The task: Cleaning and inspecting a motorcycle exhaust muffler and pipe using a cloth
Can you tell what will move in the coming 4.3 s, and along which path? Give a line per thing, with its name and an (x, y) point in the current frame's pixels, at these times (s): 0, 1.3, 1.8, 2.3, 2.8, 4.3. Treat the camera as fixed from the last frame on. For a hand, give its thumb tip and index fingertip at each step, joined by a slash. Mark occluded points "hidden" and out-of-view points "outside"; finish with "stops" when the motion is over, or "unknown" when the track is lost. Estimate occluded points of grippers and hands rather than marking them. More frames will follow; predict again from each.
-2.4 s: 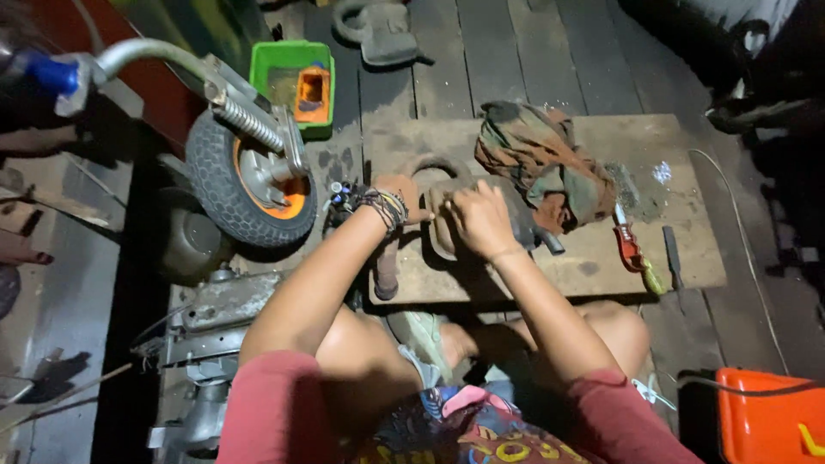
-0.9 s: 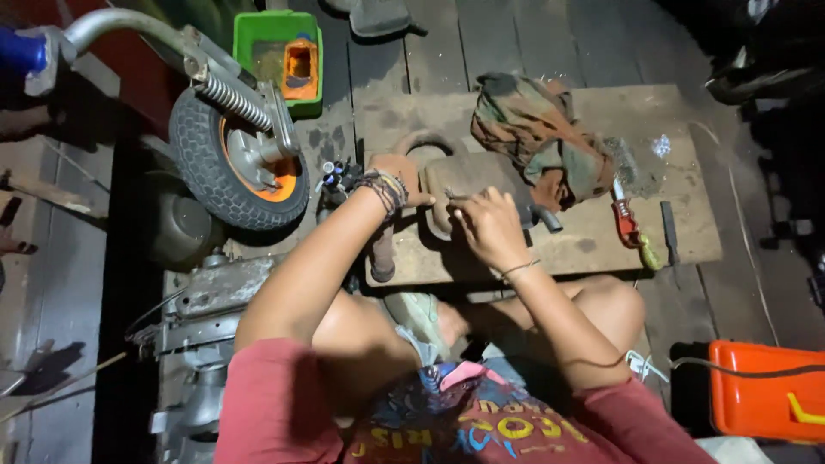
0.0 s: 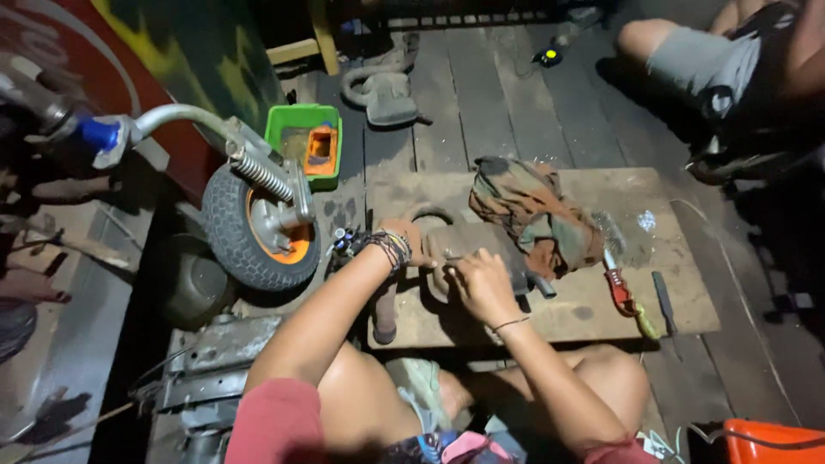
small gray sandpaper piece: (451, 256) (446, 247) (444, 251) (440, 236) (443, 236) (448, 207)
right hand: (451, 275)/(457, 278) (446, 267)/(445, 263) (447, 268)/(448, 266) (442, 254)/(441, 250) (442, 254)/(441, 250) (448, 196)/(454, 202)

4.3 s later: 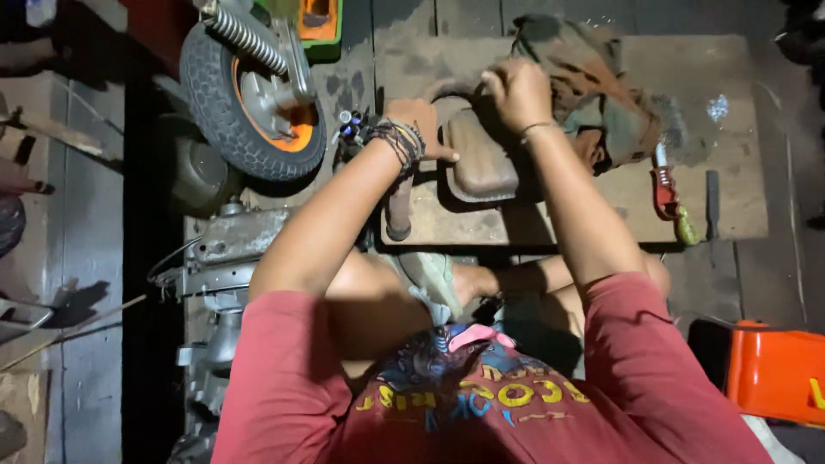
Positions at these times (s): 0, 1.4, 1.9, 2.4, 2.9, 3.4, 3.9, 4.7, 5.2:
small gray sandpaper piece: (482, 88) (489, 106) (510, 113) (476, 125) (471, 82) (456, 105) (451, 94) (422, 105) (446, 141)
brown and green rag: (588, 93) (588, 93) (588, 93) (588, 93) (588, 93) (574, 79) (570, 80) (552, 91) (551, 80)
left hand: (463, 159)/(421, 132) (457, 153)/(416, 138) (457, 155)/(413, 141) (457, 159)/(415, 137) (474, 90)/(462, 112) (448, 111)/(439, 108) (444, 95)/(438, 99) (416, 130)/(405, 119) (431, 144)/(425, 152)
right hand: (484, 72)/(491, 81) (507, 82)/(512, 88) (532, 126)/(533, 117) (497, 118)/(498, 111) (477, 109)/(484, 97) (566, 94)/(586, 74) (522, 102)/(540, 115) (477, 132)/(477, 124) (490, 107)/(493, 85)

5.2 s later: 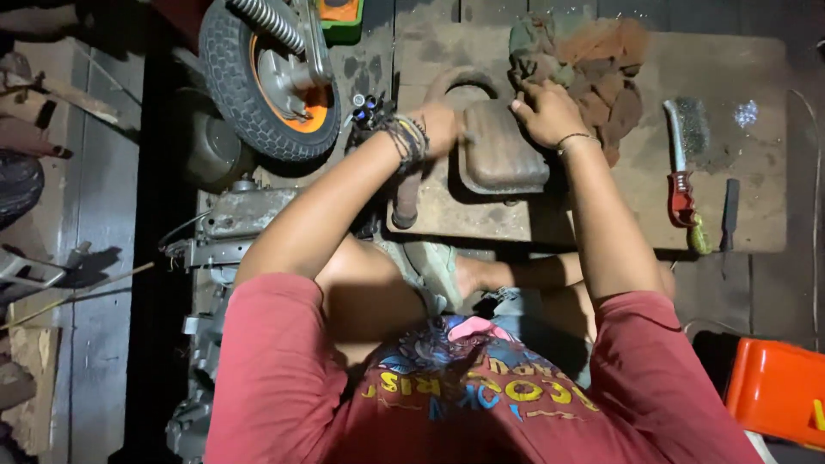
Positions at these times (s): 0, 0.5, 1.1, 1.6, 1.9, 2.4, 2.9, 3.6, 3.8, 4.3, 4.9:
small gray sandpaper piece: (465, 134) (460, 94) (475, 90) hidden hidden hidden hidden (471, 90) (470, 92) (469, 98) (467, 108)
left hand: (449, 137)/(442, 144) (436, 96)/(433, 101) (469, 85)/(463, 82) (474, 76)/(449, 64) (459, 67)/(455, 79) (446, 35)/(444, 51) (476, 85)/(464, 85) (476, 73)/(455, 78) (448, 24)/(451, 32) (471, 55)/(453, 62) (469, 113)/(446, 110)
right hand: (513, 102)/(518, 80) (513, 104)/(520, 81) (515, 104)/(525, 84) (513, 107)/(525, 88) (513, 105)/(524, 88) (514, 104)/(530, 102) (513, 102)/(526, 95) (518, 101)/(531, 88) (519, 99)/(531, 90) (523, 99)/(532, 90) (531, 92)/(528, 98)

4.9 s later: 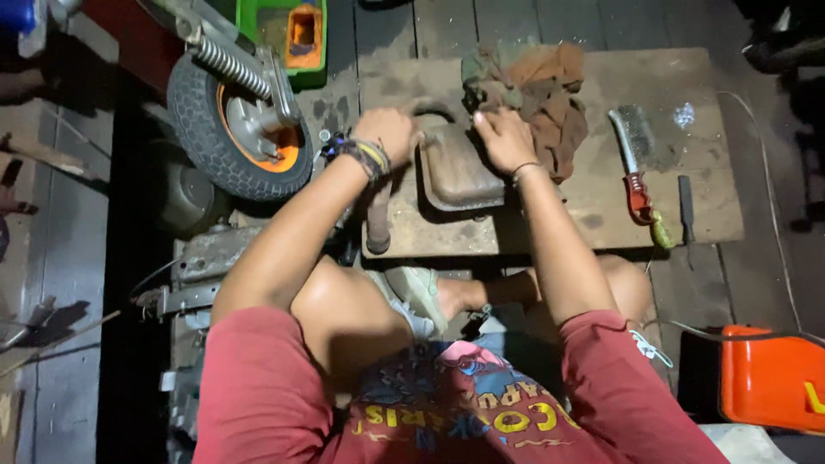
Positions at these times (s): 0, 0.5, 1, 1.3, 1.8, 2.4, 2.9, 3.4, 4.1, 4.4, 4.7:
small gray sandpaper piece: (420, 135) (434, 149) (447, 163) (453, 170) (432, 140) (435, 140) (437, 140) (443, 158) (435, 153) (451, 162) (446, 168)
left hand: (422, 139)/(402, 139) (429, 143)/(419, 143) (439, 152)/(420, 154) (444, 167)/(427, 166) (421, 135)/(409, 135) (430, 137)/(427, 134) (428, 136)/(414, 134) (431, 146)/(417, 145) (451, 140)/(437, 138) (441, 153)/(427, 151) (445, 166)/(428, 158)

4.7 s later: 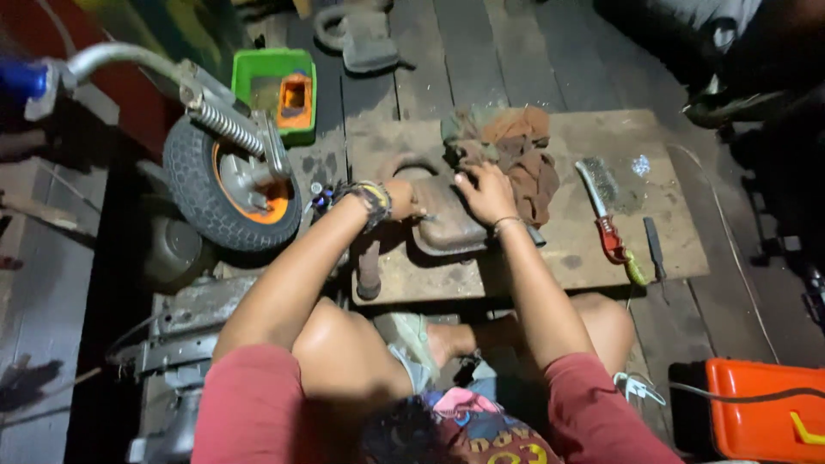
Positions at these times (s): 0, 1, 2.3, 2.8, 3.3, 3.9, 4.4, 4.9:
small gray sandpaper piece: (427, 217) (422, 216) (416, 174) (429, 207) (414, 189) (430, 204) (428, 191) (426, 179)
left hand: (426, 215)/(410, 208) (421, 209)/(395, 208) (407, 168)/(394, 166) (427, 197)/(407, 191) (413, 180)/(401, 182) (427, 192)/(408, 189) (398, 160)/(394, 170) (427, 170)/(399, 171)

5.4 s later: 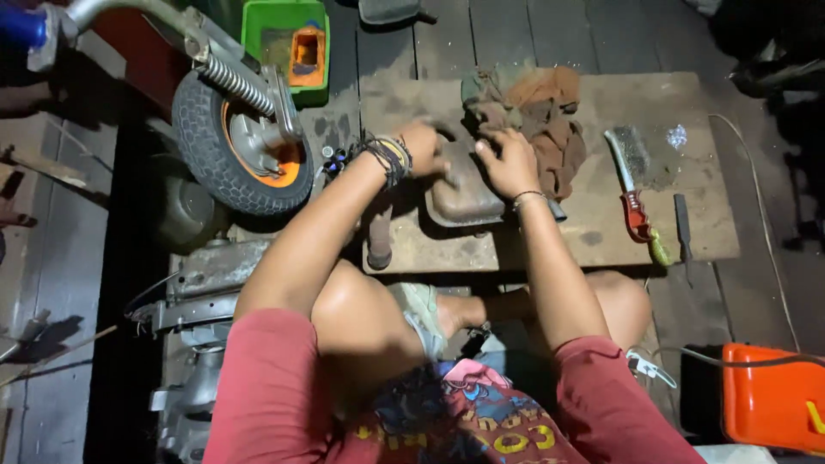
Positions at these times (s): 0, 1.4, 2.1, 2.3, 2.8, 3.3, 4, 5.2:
small gray sandpaper piece: (450, 179) (435, 139) (432, 156) (432, 160) (445, 195) (440, 181) (441, 183) (448, 170)
left hand: (446, 165)/(433, 159) (424, 132)/(410, 132) (422, 153)/(410, 151) (421, 147)/(409, 145) (435, 179)/(424, 175) (444, 178)/(427, 174) (440, 172)/(427, 164) (438, 166)/(427, 162)

